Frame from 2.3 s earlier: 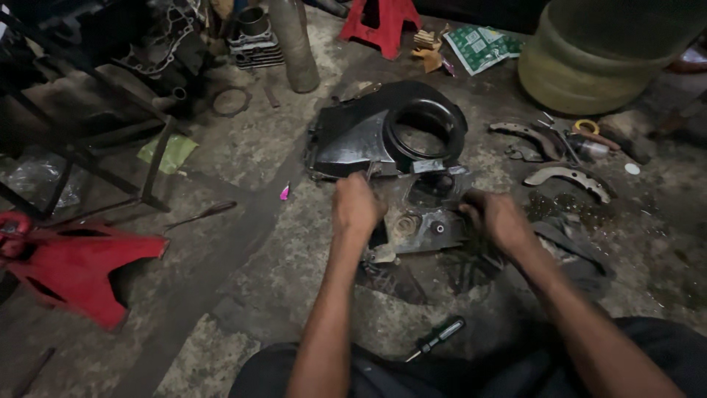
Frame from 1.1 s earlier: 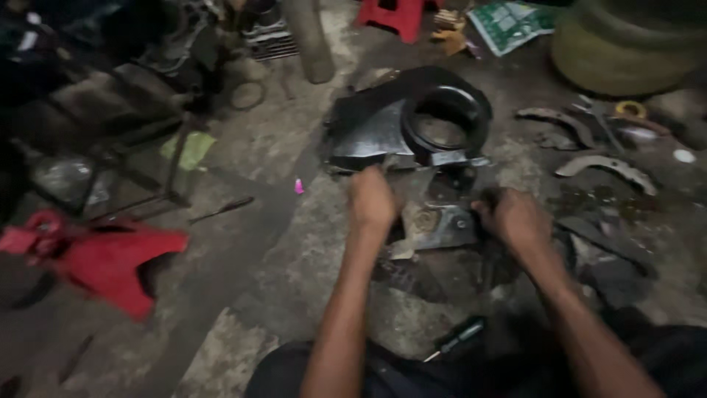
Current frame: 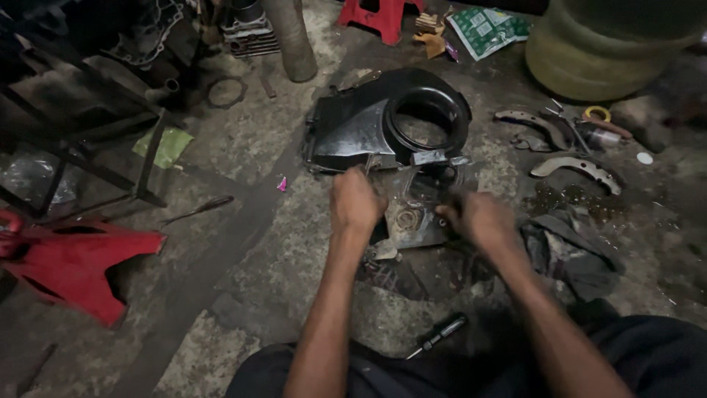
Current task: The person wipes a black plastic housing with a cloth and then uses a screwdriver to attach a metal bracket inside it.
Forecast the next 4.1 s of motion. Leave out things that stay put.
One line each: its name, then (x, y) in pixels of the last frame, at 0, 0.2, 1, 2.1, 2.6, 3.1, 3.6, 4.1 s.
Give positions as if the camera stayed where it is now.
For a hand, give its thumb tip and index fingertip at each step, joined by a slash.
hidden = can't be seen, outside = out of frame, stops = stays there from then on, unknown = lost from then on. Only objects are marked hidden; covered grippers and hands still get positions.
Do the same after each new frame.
small dark scrubbing rag: (452, 205) (434, 203) (417, 195) (416, 195) (414, 194) (405, 203) (404, 199) (409, 188)
right hand: (433, 208)/(444, 196) (429, 208)/(436, 195) (414, 197)/(415, 184) (417, 199)/(411, 183) (418, 193)/(408, 179) (409, 197)/(400, 183) stops

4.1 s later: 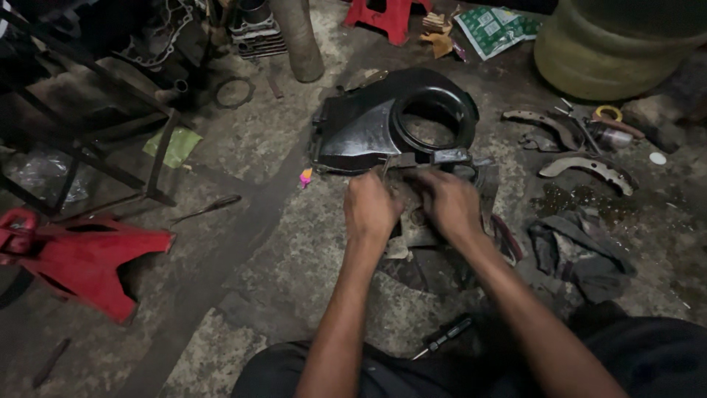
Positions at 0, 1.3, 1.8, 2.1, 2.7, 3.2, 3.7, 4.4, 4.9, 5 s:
grimy plastic engine shroud with oval opening: (415, 208) (419, 205) (421, 206) (421, 209) (420, 196) (413, 206) (413, 209) (409, 203) (410, 222) (410, 222)
small dark scrubbing rag: (418, 186) (424, 184) (425, 184) (418, 198) (423, 213) (421, 189) (426, 191) (419, 189) (404, 193) (404, 193)
left hand: (399, 193)/(384, 186) (394, 193)/(387, 177) (396, 198)/(386, 180) (398, 195)/(386, 177) (393, 191)/(384, 183) (399, 189)/(386, 177) (393, 183)/(382, 181) (393, 188)/(383, 180) (393, 159)/(390, 164) (389, 157)/(387, 163)
right hand: (423, 194)/(409, 177) (428, 191)/(415, 176) (426, 191)/(417, 175) (422, 208)/(415, 197) (426, 217)/(417, 202) (416, 198)/(424, 186) (419, 197)/(431, 185) (416, 197)/(423, 186) (410, 204)/(401, 185) (412, 197)/(397, 179)

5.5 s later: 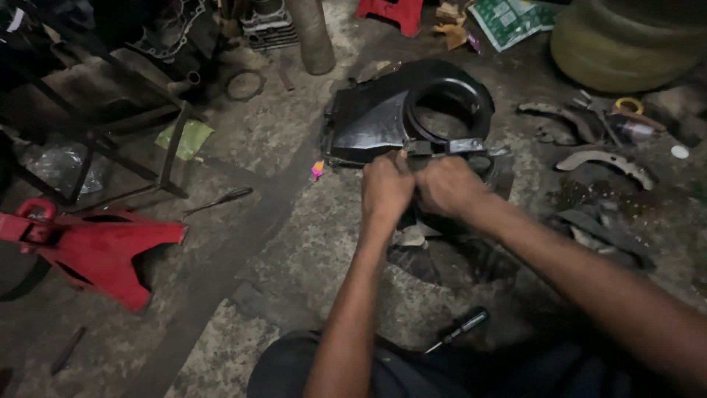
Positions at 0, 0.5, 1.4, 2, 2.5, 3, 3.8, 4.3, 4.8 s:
grimy plastic engine shroud with oval opening: (420, 212) (422, 216) (467, 188) (466, 185) (449, 179) (441, 181) (431, 185) (422, 185) (426, 188)
small dark scrubbing rag: hidden hidden (437, 225) (466, 222) (565, 161) (505, 171) (482, 212) (481, 203) (482, 197)
left hand: (403, 151)/(401, 161) (406, 152)/(405, 161) (418, 155)/(416, 151) (416, 156)/(414, 153) (401, 145)/(396, 133) (395, 158)/(385, 134) (385, 166)/(368, 148) (374, 172)/(358, 152) (377, 180)/(362, 157)
right hand: (425, 191)/(433, 191) (419, 205)/(427, 196) (437, 228)/(436, 222) (470, 221)/(478, 220) (549, 176)/(559, 162) (513, 178)/(517, 158) (480, 216)/(483, 214) (473, 210)/(477, 207) (476, 202)/(479, 201)

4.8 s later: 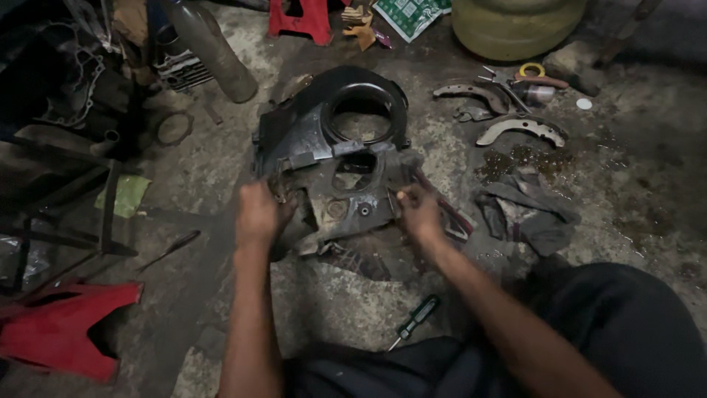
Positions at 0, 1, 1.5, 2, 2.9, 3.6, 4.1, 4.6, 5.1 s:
left hand: (293, 200)/(274, 182) (289, 193)/(268, 192) (296, 192)/(279, 185) (300, 191)/(280, 188) (293, 186)/(275, 186) (294, 191)/(274, 186) stops
right hand: (401, 198)/(405, 196) (400, 204)/(401, 196) (405, 195)/(403, 190) (407, 195)/(407, 190) (402, 201)/(404, 195) (405, 199)/(413, 195) (409, 196)/(410, 190) (406, 203)/(408, 195) (406, 204)/(419, 198)

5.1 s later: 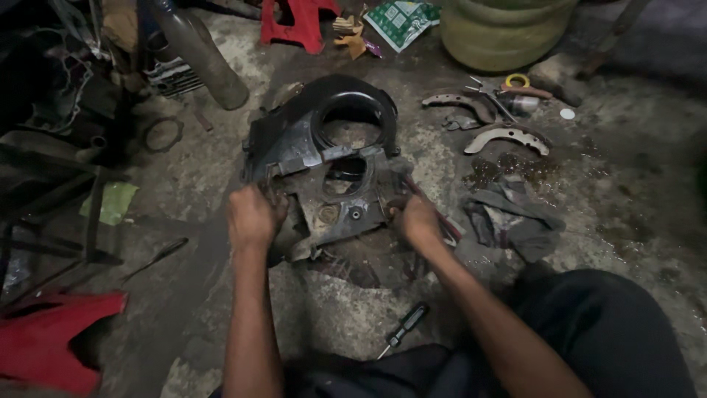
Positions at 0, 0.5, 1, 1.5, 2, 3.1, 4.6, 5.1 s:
grimy plastic engine shroud with oval opening: (335, 202) (334, 199) (333, 200) (320, 208) (316, 209) (298, 211) (308, 216) (306, 213)
small dark scrubbing rag: (397, 205) (399, 200) (402, 194) (394, 194) (392, 185) (425, 203) (382, 201) (386, 222)
left hand: (286, 200)/(267, 196) (286, 195)/(267, 191) (284, 199)/(265, 192) (248, 188)/(246, 188) (266, 203)/(243, 193) (228, 203)/(221, 199) (233, 204)/(233, 210) (229, 200)/(228, 205)
right hand: (395, 212)/(408, 206) (392, 208)/(396, 202) (396, 203)/(400, 200) (389, 199)/(395, 196) (389, 193)/(391, 183) (427, 198)/(438, 190) (378, 205)/(379, 195) (380, 222)/(388, 217)

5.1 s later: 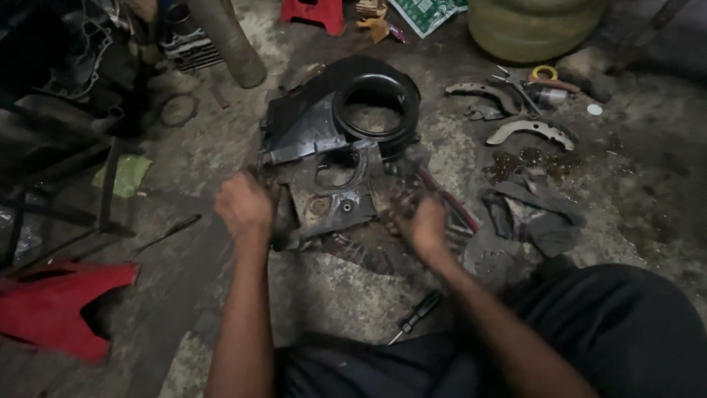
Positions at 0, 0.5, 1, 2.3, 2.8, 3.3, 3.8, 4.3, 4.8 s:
left hand: (248, 177)/(247, 182) (251, 181)/(249, 187) (256, 179)/(257, 180) (253, 178)/(251, 185) (266, 181)/(255, 182) (251, 178)/(251, 183) stops
right hand: (398, 209)/(407, 204) (401, 203)/(396, 197) (397, 206)/(398, 201) (395, 209)/(395, 206) (392, 210)/(395, 206) (393, 211)/(394, 209) (391, 215)/(392, 216) (390, 215)/(390, 214) (388, 210)/(392, 208)

